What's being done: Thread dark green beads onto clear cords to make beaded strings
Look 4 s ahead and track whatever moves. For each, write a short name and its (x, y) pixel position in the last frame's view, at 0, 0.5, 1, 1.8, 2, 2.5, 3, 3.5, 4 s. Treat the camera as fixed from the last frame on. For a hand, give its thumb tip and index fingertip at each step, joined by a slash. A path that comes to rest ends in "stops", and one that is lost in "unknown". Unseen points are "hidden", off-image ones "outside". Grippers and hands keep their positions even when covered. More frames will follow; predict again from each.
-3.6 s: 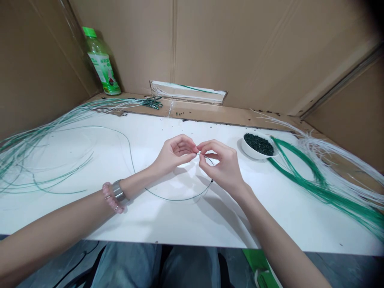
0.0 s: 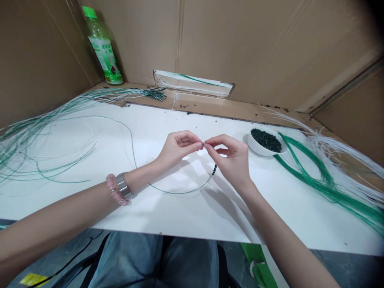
left hand: (205, 147)/(201, 146) (203, 146)/(199, 143) (204, 146)/(198, 143) (204, 148)/(198, 145) (204, 147)/(197, 144) (201, 146)/(196, 144) (199, 141)/(192, 136) (204, 145)/(194, 143) (203, 146)/(196, 140)

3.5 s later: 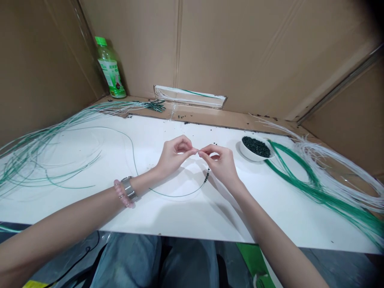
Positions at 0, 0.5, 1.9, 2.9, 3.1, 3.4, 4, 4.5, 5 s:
thin green cord with dark beads: (179, 196) (179, 196) (198, 176) (169, 201) stops
right hand: (200, 152)/(198, 156) (200, 153)/(199, 157) (226, 134)/(224, 137) (203, 152)/(202, 155) (203, 153)/(203, 156) (204, 152)/(203, 155) (203, 153)/(201, 156) stops

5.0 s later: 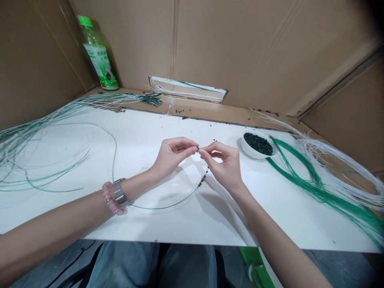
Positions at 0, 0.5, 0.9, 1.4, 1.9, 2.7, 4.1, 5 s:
thin green cord with dark beads: (164, 207) (164, 207) (163, 206) (163, 207) (163, 208) (164, 211) (193, 178) (181, 196)
left hand: (198, 150)/(197, 148) (199, 150)/(199, 149) (197, 146)/(195, 147) (198, 148)/(196, 149) (198, 150)/(197, 151) (197, 149)/(197, 153) (213, 139)/(213, 140) (195, 148)/(194, 146)
right hand: (200, 151)/(200, 156) (201, 151)/(198, 155) (204, 149)/(200, 151) (204, 150)/(199, 155) (203, 151)/(199, 156) (199, 152)/(196, 154) (239, 129)/(236, 129) (207, 148)/(205, 149)

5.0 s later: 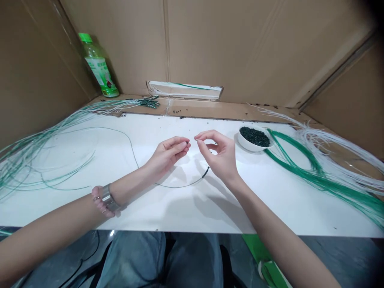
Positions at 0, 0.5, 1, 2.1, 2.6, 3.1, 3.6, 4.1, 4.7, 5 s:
thin green cord with dark beads: (178, 187) (171, 195) (170, 195) (166, 199) stops
left hand: (189, 143)/(189, 142) (188, 147)/(189, 148) (190, 149)/(191, 149) (189, 150)/(188, 151) (187, 150)/(188, 152) (187, 147)/(188, 150) (188, 149)/(188, 151) stops
right hand: (200, 143)/(198, 144) (192, 150)/(190, 151) (191, 152)/(190, 153) (187, 148)/(190, 152) (185, 150)/(188, 154) (191, 147)/(190, 151) (193, 150)/(190, 154) stops

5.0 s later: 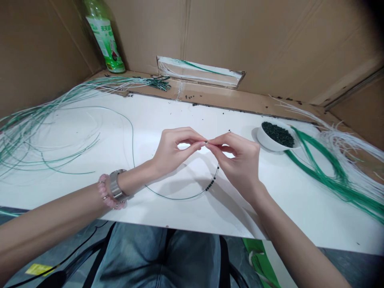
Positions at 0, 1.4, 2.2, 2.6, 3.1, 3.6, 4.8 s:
thin green cord with dark beads: (179, 199) (177, 190) (208, 159) (192, 153) hidden hidden hidden
left hand: (206, 145)/(207, 146) (221, 130)/(215, 135) (227, 129)/(229, 132) outside/(243, 5) unknown
right hand: (211, 145)/(208, 149) (222, 133)/(219, 135) (269, 112)/(259, 119) (284, 53)/(272, 69) unknown

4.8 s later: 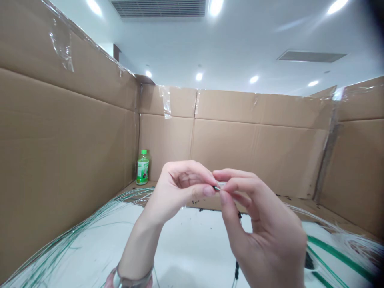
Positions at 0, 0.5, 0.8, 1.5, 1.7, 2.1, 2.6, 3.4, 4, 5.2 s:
thin green cord with dark beads: (236, 277) (236, 278) (239, 277) (238, 272) (236, 271) (234, 272) (232, 273) (232, 272) outside outside
left hand: (219, 191)/(218, 187) (219, 191)/(219, 185) (221, 192)/(222, 187) (218, 189)/(222, 186) (220, 190)/(222, 187) (219, 181)/(221, 184) (218, 178)/(217, 184) (219, 178)/(218, 184) (219, 180)/(218, 185) (250, 187)/(241, 188)
right hand: (225, 194)/(222, 196) (225, 194)/(223, 196) (227, 192)/(225, 194) (226, 191)/(220, 194) (225, 191)/(220, 193) (233, 186)/(230, 187) (232, 188)/(229, 195) (232, 187)/(227, 193) (231, 187)/(227, 194) (244, 193)/(247, 200)

